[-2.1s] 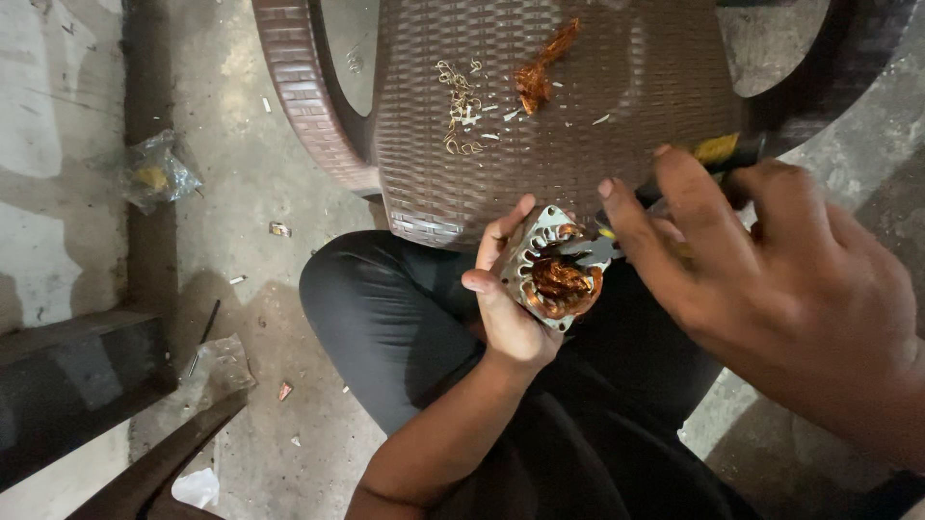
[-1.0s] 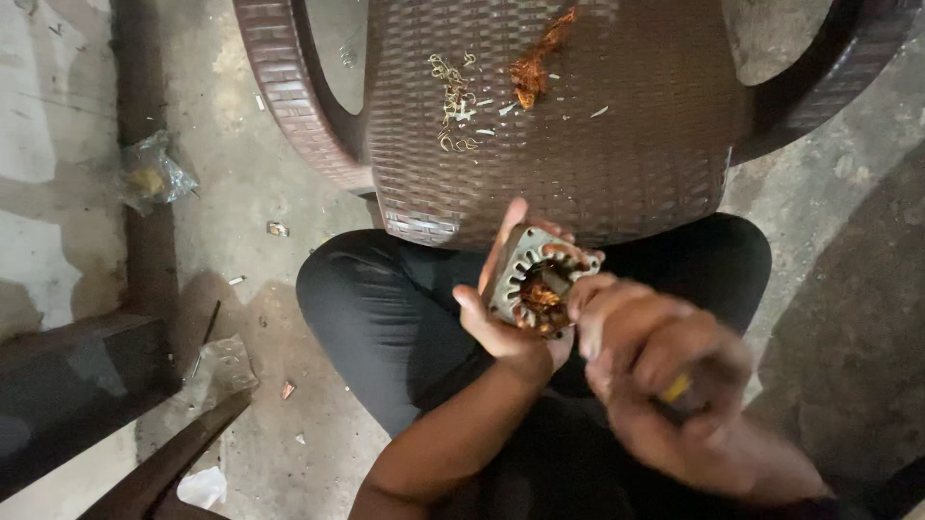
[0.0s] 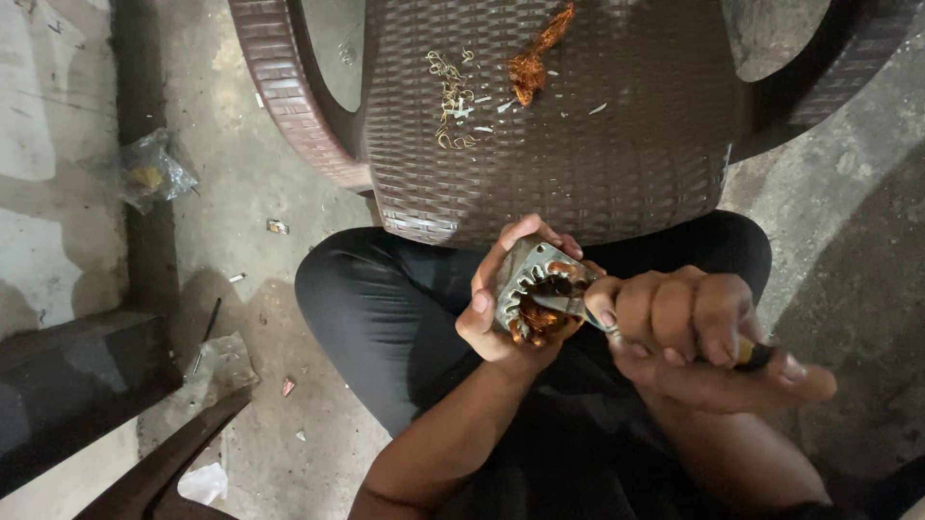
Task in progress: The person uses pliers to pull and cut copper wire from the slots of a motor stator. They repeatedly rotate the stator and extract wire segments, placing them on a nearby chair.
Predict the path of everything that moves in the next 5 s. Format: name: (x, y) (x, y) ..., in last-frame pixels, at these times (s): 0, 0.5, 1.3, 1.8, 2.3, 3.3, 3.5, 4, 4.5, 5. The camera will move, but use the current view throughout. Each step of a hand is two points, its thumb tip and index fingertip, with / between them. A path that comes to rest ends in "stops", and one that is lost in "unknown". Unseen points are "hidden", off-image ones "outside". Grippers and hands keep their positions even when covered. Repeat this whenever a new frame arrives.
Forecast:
square metal motor stator: (543, 292) (545, 278) (528, 264) (515, 258) (538, 248) (562, 242) (552, 241) (528, 232) (523, 239) (524, 232)
yellow and black needle-nose pliers: (614, 321) (606, 323) (702, 304) (655, 208) (609, 173) (567, 53) stops
tangled copper wire clump: (538, 315) (540, 310) (532, 272) (521, 261) (545, 249) (572, 267) (562, 268) (543, 260) (543, 257) (532, 268)
left hand: (478, 300)/(537, 223) (500, 284)/(557, 219) (470, 254)/(521, 195) (454, 279)/(496, 191) (544, 313)/(483, 198) (504, 279)/(521, 198) (469, 245)/(550, 190) (492, 248)/(521, 199) (509, 257)/(523, 204) (483, 248)/(513, 195)
right hand: (788, 366)/(725, 358) (718, 394)/(651, 378) (763, 326)/(811, 293) (726, 207)/(711, 192) (652, 180)/(664, 153) (615, 243)/(608, 225) (602, 256)/(581, 241) (572, 274)/(600, 241) (538, 278)/(570, 249) (547, 272)/(565, 252)

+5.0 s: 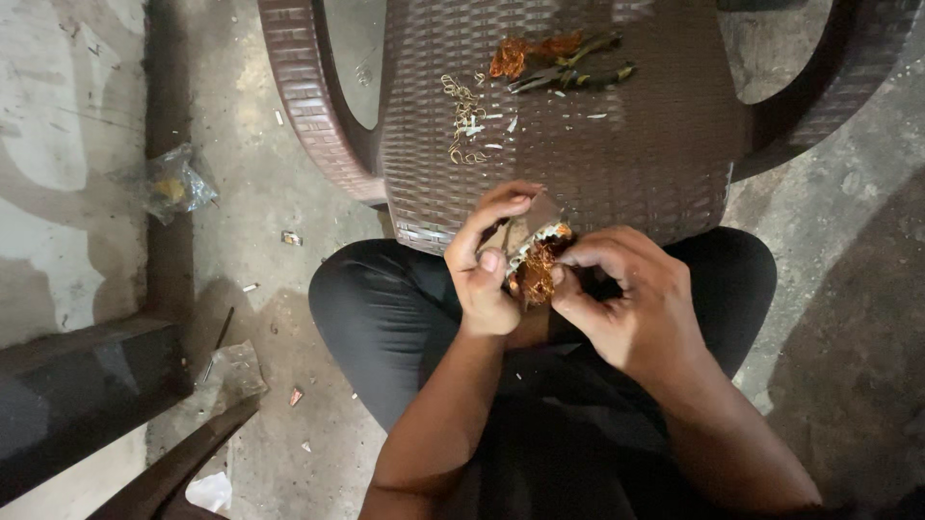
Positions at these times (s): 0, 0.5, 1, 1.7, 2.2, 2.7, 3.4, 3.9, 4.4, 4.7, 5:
square metal motor stator: (532, 240) (489, 228) (477, 222) (472, 224) (493, 264) (514, 287) (519, 272) (523, 250) (528, 247) (527, 250) (534, 257)
yellow and black needle-nose pliers: (571, 72) (568, 75) (561, 83) (578, 347) (557, 361) (559, 370) (571, 360) (579, 346) (591, 334) stops
tangled copper wire clump: (539, 274) (502, 253) (490, 247) (489, 248) (510, 285) (515, 297) (519, 311) (526, 298) (544, 301) (546, 310) (556, 322)
left hand: (493, 254)/(522, 205) (437, 233)/(475, 193) (425, 226)/(466, 186) (426, 237)/(459, 189) (449, 306)/(492, 245) (486, 325)/(537, 267) (478, 284)/(540, 244) (477, 250)/(535, 217) (515, 274)/(548, 228) (496, 262)/(542, 233) (496, 264)/(550, 234)
right hand: (554, 280)/(571, 260) (585, 108)/(608, 73) (571, 113)/(591, 80) (618, 366)/(573, 356) (619, 378)/(559, 390) (620, 366)/(527, 377) (577, 370)/(592, 405) (575, 395)/(581, 390) (597, 393)/(588, 375) (590, 373)/(576, 346) (593, 359)/(583, 317)

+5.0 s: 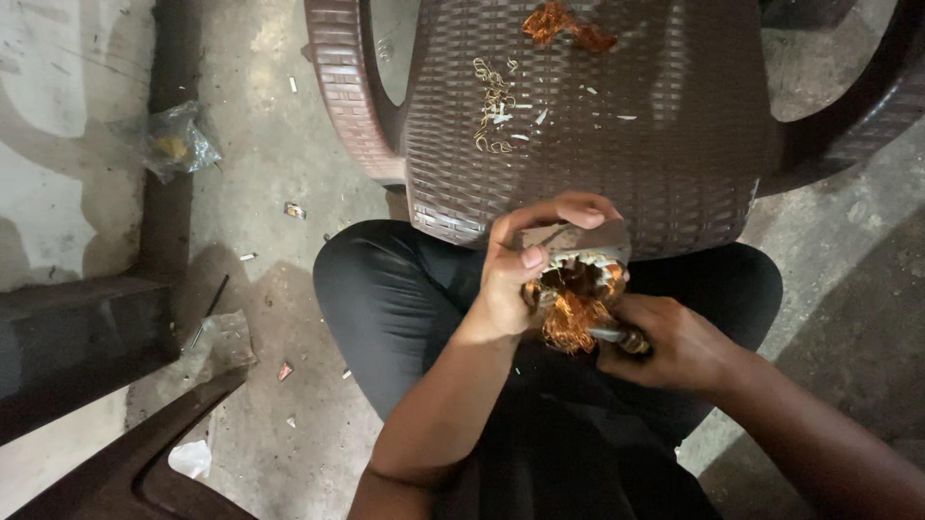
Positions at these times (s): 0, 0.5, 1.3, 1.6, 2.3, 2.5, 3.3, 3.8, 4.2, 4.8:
square metal motor stator: (575, 257) (578, 268) (555, 269) (564, 341) (585, 337) (597, 310) (554, 295) (588, 299) (600, 300) (579, 289)
yellow and black needle-nose pliers: (622, 337) (624, 348) (699, 330) (705, 354) (658, 299) (660, 291) (712, 332) (706, 298) (681, 303) (668, 316)
tangled copper wire clump: (571, 322) (576, 333) (548, 318) hidden hidden hidden (546, 282) hidden hidden hidden
left hand: (536, 260)/(593, 234) (552, 296)/(603, 258) (535, 305)/(590, 237) (529, 402)/(586, 248) (589, 410)/(607, 317) (608, 396)/(563, 299) (566, 359)/(561, 240) (611, 359)/(592, 247) (624, 351)/(598, 245) (598, 341)/(566, 233)
right hand: (605, 363)/(599, 320) (598, 364)/(597, 319) (717, 382)/(681, 308) (740, 392)/(699, 341) (648, 335)/(615, 312) (642, 321)/(601, 296) (723, 377)/(679, 311) (734, 332)/(751, 270) (708, 341)/(721, 265) (670, 367)/(683, 363)

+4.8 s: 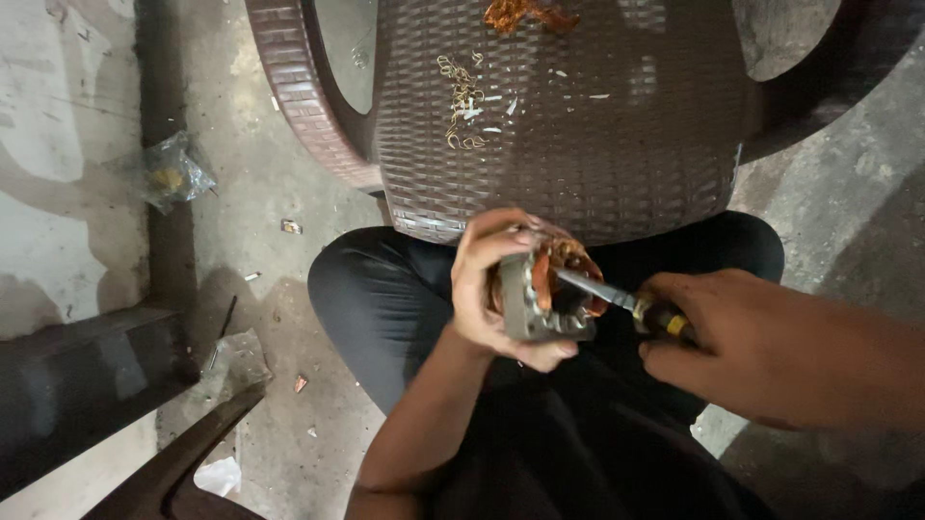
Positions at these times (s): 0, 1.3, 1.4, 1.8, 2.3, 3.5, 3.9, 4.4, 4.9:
square metal motor stator: (546, 292) (523, 298) (524, 299) (528, 298) (535, 298) (541, 282) (540, 291) stops
yellow and black needle-nose pliers: (646, 308) (635, 301) (636, 302) (631, 301) (623, 305) (628, 308) (638, 308) (644, 306) (638, 300)
left hand: (572, 342)/(525, 237) (470, 322)/(508, 240) (468, 315)/(515, 234) (466, 293)/(529, 225) (477, 296)/(540, 233) (484, 290)/(538, 219) (490, 311)/(535, 226) (508, 322)/(539, 231) (516, 330)/(546, 237)
right hand: (649, 361)/(665, 354) (651, 337)/(657, 271) (652, 333)/(658, 268) (652, 318)/(658, 264) (656, 308)/(657, 266) (659, 338)/(667, 249) (687, 359)/(650, 301) (630, 351)/(621, 308) (709, 376)/(660, 320)

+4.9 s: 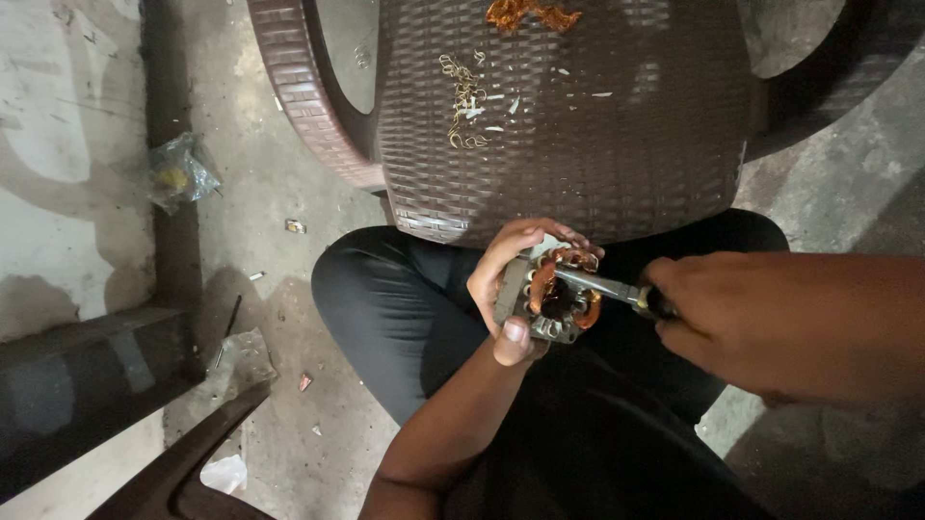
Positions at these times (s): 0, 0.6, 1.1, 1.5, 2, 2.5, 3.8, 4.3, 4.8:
square metal motor stator: (546, 290) (545, 286) (540, 276) (521, 270) (533, 269) (549, 266) (605, 228) (654, 207) (668, 193)
yellow and black needle-nose pliers: (642, 298) (621, 308) (622, 296) (638, 252) (616, 246) (629, 233) (670, 215) (716, 200) (740, 200)
tangled copper wire clump: hidden hidden hidden (518, 268) (533, 267) (532, 208) (449, 176) (433, 130) (519, 23)
left hand: (517, 328)/(546, 235) (509, 320)/(537, 231) (493, 304)/(521, 221) (466, 298)/(487, 215) (413, 306)/(491, 182) (425, 257)/(504, 166) (382, 139)/(435, 162) (370, 109)/(425, 112) (542, 24)/outside
right hand: (714, 374)/(663, 318) (621, 346)/(656, 345) (631, 347)/(633, 279) (589, 304)/(624, 273) (570, 297)/(576, 245) (582, 279)/(587, 230) (651, 244)/(609, 224) (708, 224)/(647, 200) (717, 216)/(669, 208)

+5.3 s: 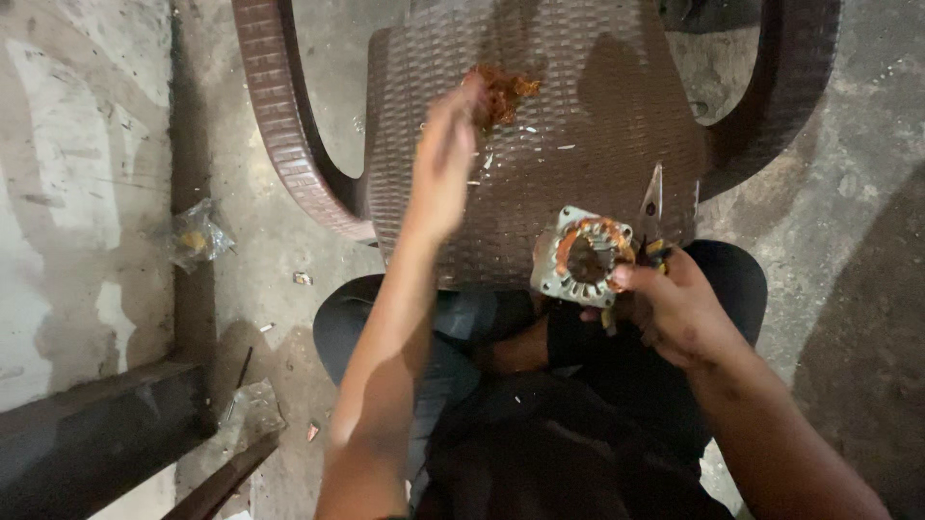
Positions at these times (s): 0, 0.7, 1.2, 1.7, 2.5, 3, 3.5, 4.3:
square metal motor stator: (584, 257) (515, 317) (519, 324) (518, 324) (513, 355) (512, 364) (524, 351) (473, 351)
yellow and black needle-nose pliers: (649, 248) (591, 293) (595, 301) (603, 305) (611, 354) (601, 358) (607, 364) (579, 343)
left hand: (468, 134)/(473, 89) (543, 381)/(491, 268) (542, 395)/(487, 273) (550, 385)/(467, 272) (513, 447)/(470, 262) (454, 433)/(494, 301) (467, 423)/(506, 291) (485, 416)/(442, 310)
right hand: (621, 269)/(600, 251) (556, 334)/(559, 287) (561, 349)/(559, 291) (578, 344)/(571, 296) (565, 399)/(573, 333) (553, 405)/(565, 338) (551, 394)/(563, 341) (555, 369)/(545, 342)

